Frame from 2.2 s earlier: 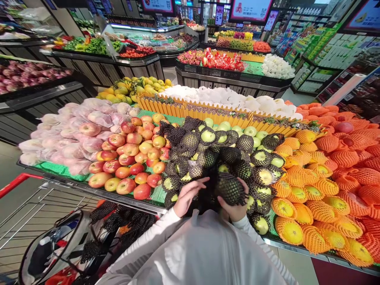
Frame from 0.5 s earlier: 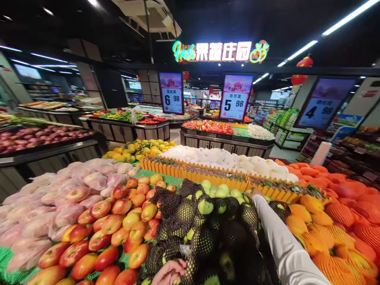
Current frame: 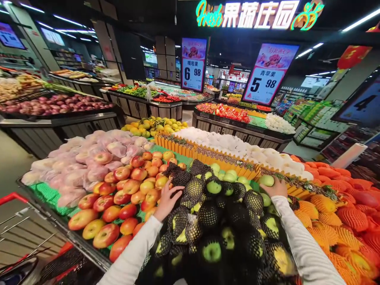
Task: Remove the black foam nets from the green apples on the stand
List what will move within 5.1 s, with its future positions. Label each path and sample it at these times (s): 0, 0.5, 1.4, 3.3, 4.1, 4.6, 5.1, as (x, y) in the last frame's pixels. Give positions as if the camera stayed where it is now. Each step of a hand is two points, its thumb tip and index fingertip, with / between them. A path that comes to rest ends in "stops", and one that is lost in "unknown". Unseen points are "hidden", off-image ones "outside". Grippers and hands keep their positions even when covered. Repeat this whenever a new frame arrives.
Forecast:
green apple: (267, 181) (272, 252) (233, 258) (235, 258) outside outside outside
black foam net: (176, 176) (178, 180) (186, 237) (231, 274) outside outside outside
left hand: (182, 191)/(183, 188) (179, 191)/(178, 190) (186, 245)/(187, 234) (225, 239)/(235, 235) outside/(243, 284) outside/(240, 265) outside/(228, 271)
right hand: (260, 183)/(271, 176) (291, 255)/(266, 237) (229, 276)/(236, 239) (249, 261)/(247, 261) outside outside outside

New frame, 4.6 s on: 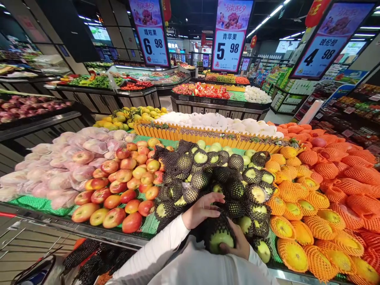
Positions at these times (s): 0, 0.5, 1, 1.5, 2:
green apple: (220, 238) (223, 232) (218, 239) (231, 225) (225, 228)
black foam net: (217, 226) (222, 220) (218, 231) (223, 223) (217, 227)
left hand: (221, 216)/(224, 198) (218, 213)/(218, 207) (217, 218)/(212, 208) (218, 229)/(222, 205) (224, 250)/(222, 207)
right hand: (222, 245)/(221, 218) (222, 238)/(232, 217) (218, 250)/(225, 227) (241, 221)/(237, 212) (236, 220)/(223, 213)

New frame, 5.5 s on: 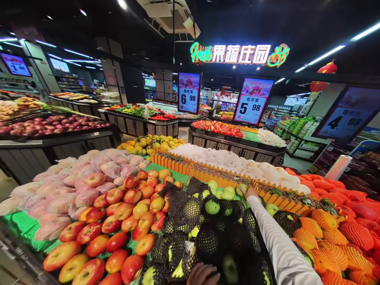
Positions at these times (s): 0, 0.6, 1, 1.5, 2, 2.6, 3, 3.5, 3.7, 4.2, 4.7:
green apple: (242, 190) (284, 266) outside outside outside outside outside outside outside stops
black foam net: hidden hidden (171, 200) (172, 190) (179, 203) (178, 204) (176, 201) (159, 223) (154, 224) (163, 221) (170, 212)
right hand: (243, 180)/(245, 185) (294, 256)/(275, 253) outside outside outside outside/(237, 265) outside/(249, 279) outside/(243, 277) outside/(236, 275) outside outside

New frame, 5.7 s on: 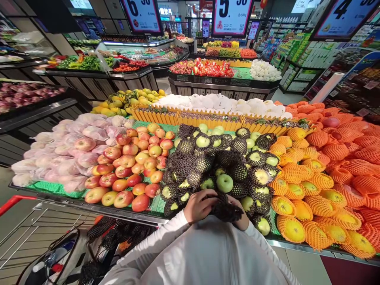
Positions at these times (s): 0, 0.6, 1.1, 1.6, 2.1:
left hand: (210, 202)/(219, 201) (216, 205)/(211, 204) (221, 218)/(218, 215) (216, 209)/(209, 213) (225, 220)/(224, 209)
right hand: (224, 201)/(218, 203) (226, 206)/(226, 198) (227, 207)/(225, 198) (234, 200)/(233, 198) (235, 202)/(235, 198)

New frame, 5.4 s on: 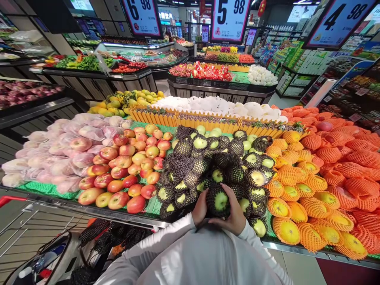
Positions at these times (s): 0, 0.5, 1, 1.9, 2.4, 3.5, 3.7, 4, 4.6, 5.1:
green apple: (218, 200) (235, 197) (259, 156) (240, 136) stops
black foam net: (216, 202) (234, 197) (259, 156) (241, 136) stops
green apple: hidden hidden (217, 132) (217, 132) (216, 131) (242, 172) (251, 185) (241, 175) (224, 185) (222, 185)
black foam net: hidden hidden (184, 134) (184, 134) (184, 134) (187, 132) (187, 130) (190, 140) (183, 156) (201, 189)
right hand: (210, 221)/(222, 186) (235, 198)/(245, 185) (258, 153)/(262, 149) (224, 130)/(228, 129) (213, 129)/(220, 131) unknown

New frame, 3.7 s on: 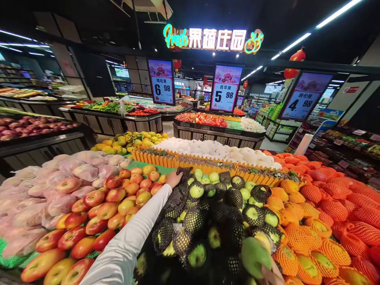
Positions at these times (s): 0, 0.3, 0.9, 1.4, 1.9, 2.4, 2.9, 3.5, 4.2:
green apple: (255, 256) (242, 241) (222, 255) (220, 255) (224, 251) (219, 257) (218, 259) (223, 259) (223, 259)
black foam net: (185, 174) (186, 187) (176, 209) (193, 260) (194, 275) (184, 266) (189, 269) outside outside
left hand: (184, 172)/(181, 174) (191, 196)/(192, 192) (173, 239)/(166, 210) (181, 252)/(188, 250) (184, 266)/(189, 263) (176, 263)/(180, 257) (179, 267)/(182, 262) outside (219, 262)/(214, 262)
right hand: (260, 263)/(255, 243) (237, 257)/(245, 227) (220, 273)/(217, 243) (216, 270)/(221, 237) (220, 263)/(229, 238) (217, 273)/(216, 243) (220, 279)/(210, 243) outside outside/(236, 274)

